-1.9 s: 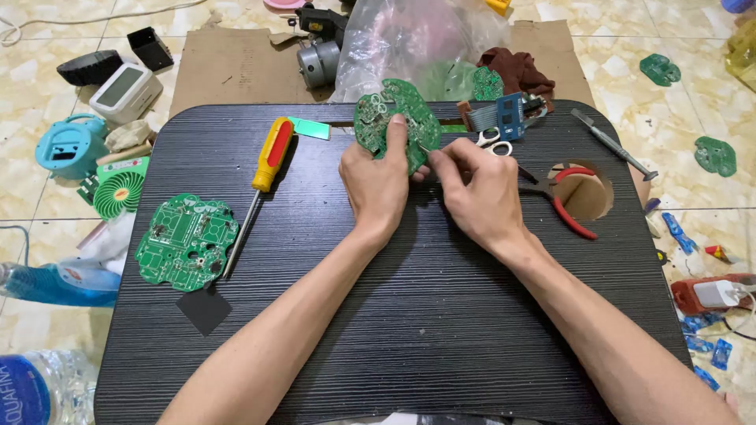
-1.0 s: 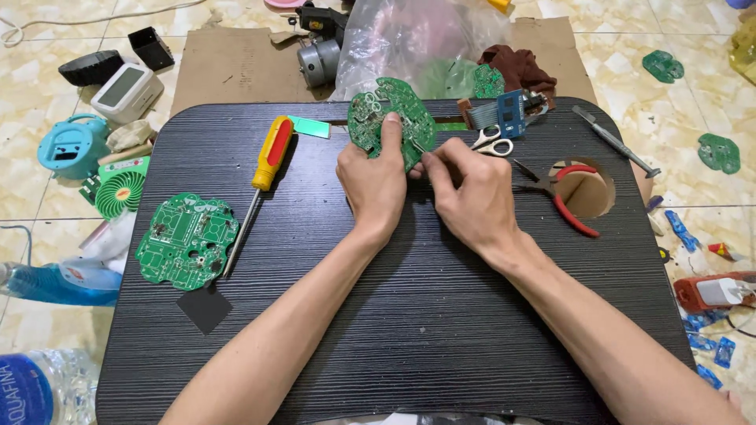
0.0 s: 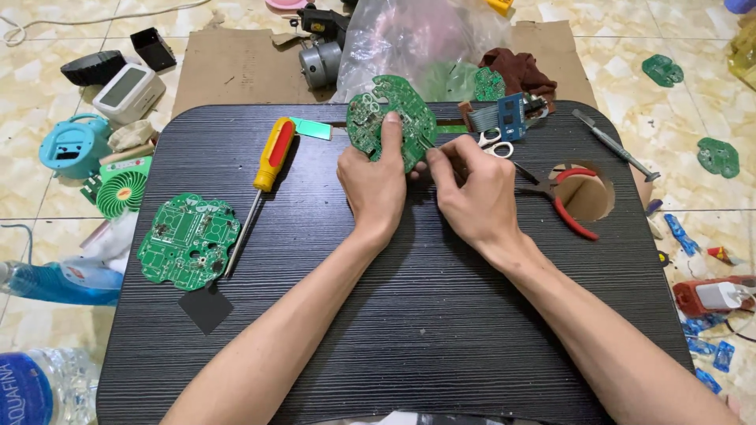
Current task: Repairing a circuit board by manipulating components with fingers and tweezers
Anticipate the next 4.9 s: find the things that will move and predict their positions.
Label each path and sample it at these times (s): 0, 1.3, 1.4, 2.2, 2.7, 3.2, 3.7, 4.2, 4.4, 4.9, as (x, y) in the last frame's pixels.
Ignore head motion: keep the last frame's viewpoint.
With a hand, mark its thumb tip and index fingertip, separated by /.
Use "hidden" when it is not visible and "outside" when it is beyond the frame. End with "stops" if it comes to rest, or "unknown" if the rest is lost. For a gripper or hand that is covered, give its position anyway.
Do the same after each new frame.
green circuit board: (391, 120) (403, 124) (404, 124) (410, 123) (410, 123) (411, 125) (405, 121) (399, 118) (399, 115) (395, 119)
metal tweezers: (425, 144) (471, 182) (469, 181) (496, 158) (494, 156) (494, 158) (484, 158) (488, 152) (489, 151) (490, 157)
left hand: (377, 126)/(388, 150) (426, 127)/(418, 129) (426, 133)/(414, 131) (433, 149)/(425, 138) (431, 152)/(423, 138) (430, 154)/(424, 137) (427, 151)/(419, 132) (407, 111)/(401, 121) (410, 103)/(403, 118) (401, 109)/(396, 113)
right hand: (429, 150)/(429, 161) (462, 147)/(449, 136) (469, 154)/(451, 128) (462, 153)/(460, 140) (456, 152)/(459, 141) (453, 154)/(459, 147) (443, 153)/(449, 146) (449, 150)/(455, 134) stops

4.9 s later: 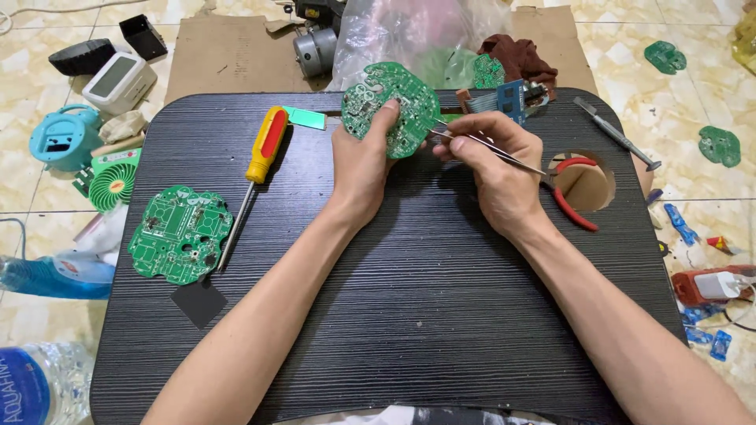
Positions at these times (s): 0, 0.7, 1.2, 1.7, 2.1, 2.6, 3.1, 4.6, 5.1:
metal tweezers: (489, 148) (469, 171) (489, 145) (463, 174) (468, 175) (485, 153) (462, 175) (448, 132) (433, 134)
left hand: (398, 98)/(393, 102) (397, 99)/(393, 104) (393, 99)/(391, 102) (396, 102)/(402, 112) (396, 106)/(406, 116) (398, 96)/(403, 106) (399, 99)/(402, 108) (386, 98)/(395, 106) (395, 100)/(400, 97)
right hand: (451, 141)/(454, 125) (437, 144)/(424, 137) (447, 128)/(435, 124) (430, 148)/(424, 146) (429, 146)/(431, 146) (442, 133)/(442, 135) (424, 145)/(426, 145) (447, 151)/(434, 133) (435, 141)/(430, 134)

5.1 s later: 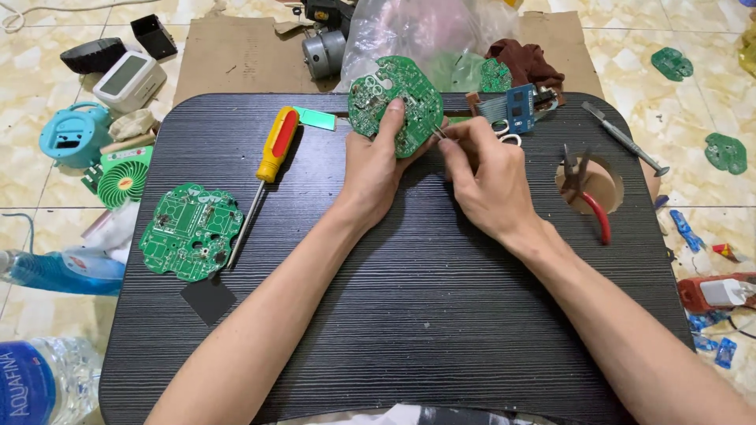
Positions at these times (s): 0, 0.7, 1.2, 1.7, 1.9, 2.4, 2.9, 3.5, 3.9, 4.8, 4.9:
right hand: (442, 142)/(438, 135) (440, 147)/(440, 146) (438, 140)/(438, 144) (444, 140)/(438, 145) (441, 142)/(440, 148) (440, 142)/(440, 147) (430, 152)/(435, 154) (432, 147)/(427, 158) (436, 144)/(436, 149) stops

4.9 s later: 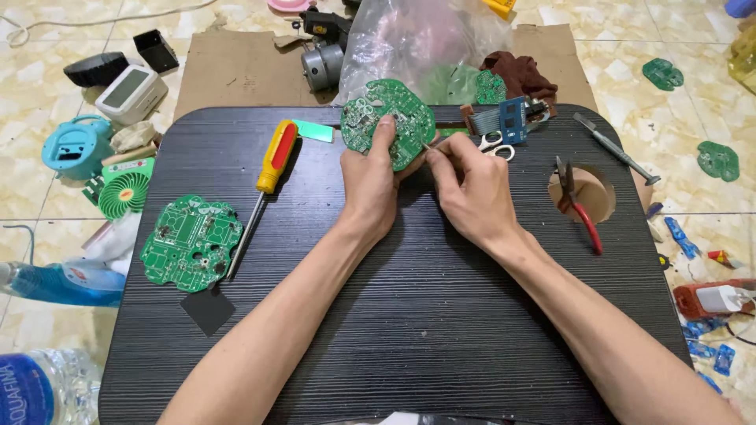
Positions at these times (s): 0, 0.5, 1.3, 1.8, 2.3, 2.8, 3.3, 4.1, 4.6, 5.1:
left hand: (393, 115)/(398, 120) (394, 106)/(388, 133) (394, 113)/(397, 123) (394, 120)/(397, 124) (397, 119)/(401, 120) (399, 118)/(402, 121) (398, 115)/(399, 123) (398, 115)/(402, 122) (392, 122)/(394, 129) (392, 117)/(395, 122)

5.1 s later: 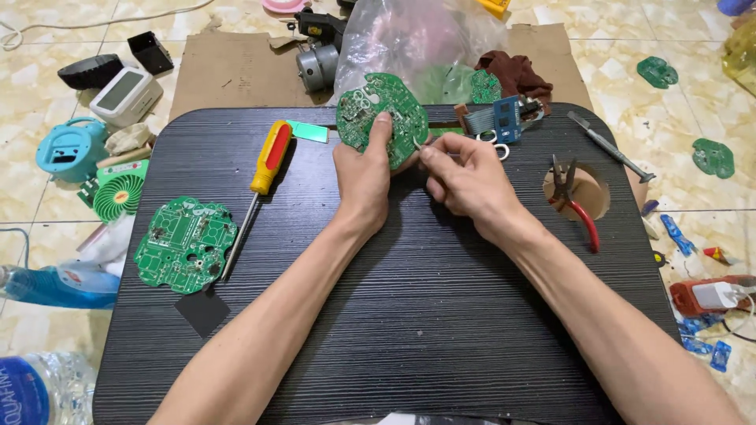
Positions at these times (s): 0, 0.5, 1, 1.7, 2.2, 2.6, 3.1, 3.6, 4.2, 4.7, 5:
metal tweezers: (419, 146) (417, 151) (416, 154) (417, 149) (421, 145) (418, 152) (418, 150) (428, 137) (439, 127) (419, 148) (412, 156)
right hand: (422, 150)/(420, 164) (418, 157)/(417, 160) (420, 162)/(418, 167) (420, 154)/(419, 161) (424, 153)/(422, 171) (421, 158)/(419, 162) (418, 155)/(419, 161) (429, 145)/(422, 162) (443, 133)/(436, 141) (425, 154)/(425, 155) (419, 160)/(422, 163)

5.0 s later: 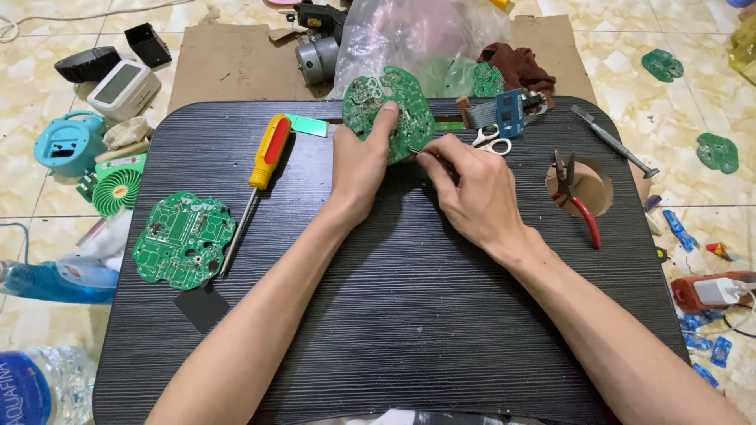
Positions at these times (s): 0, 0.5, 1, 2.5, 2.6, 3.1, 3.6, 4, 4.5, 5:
green circuit board: (387, 113) (393, 126) (397, 129) (368, 113) (363, 122) (377, 126) stops
metal tweezers: (415, 151) (407, 166) (406, 171) (431, 135) (445, 131) (410, 153) (412, 156) (405, 160) (411, 156) (410, 154)
left hand: (401, 104)/(399, 113) (403, 117)/(361, 80) (401, 118)/(386, 85) (362, 111)/(320, 102) (360, 117)/(318, 107) (373, 121)/(330, 97) (385, 110)/(344, 100) (380, 115)/(341, 103) (385, 108)/(343, 98) (384, 109)/(343, 102)
right hand: (422, 155)/(425, 158) (416, 168)/(428, 175) (412, 172)/(436, 183) (434, 144)/(429, 165) (445, 138)/(440, 163) (420, 160)/(414, 158) (417, 167)/(420, 170) (417, 186)/(413, 175) (417, 165)/(415, 171) (418, 161)/(420, 165)

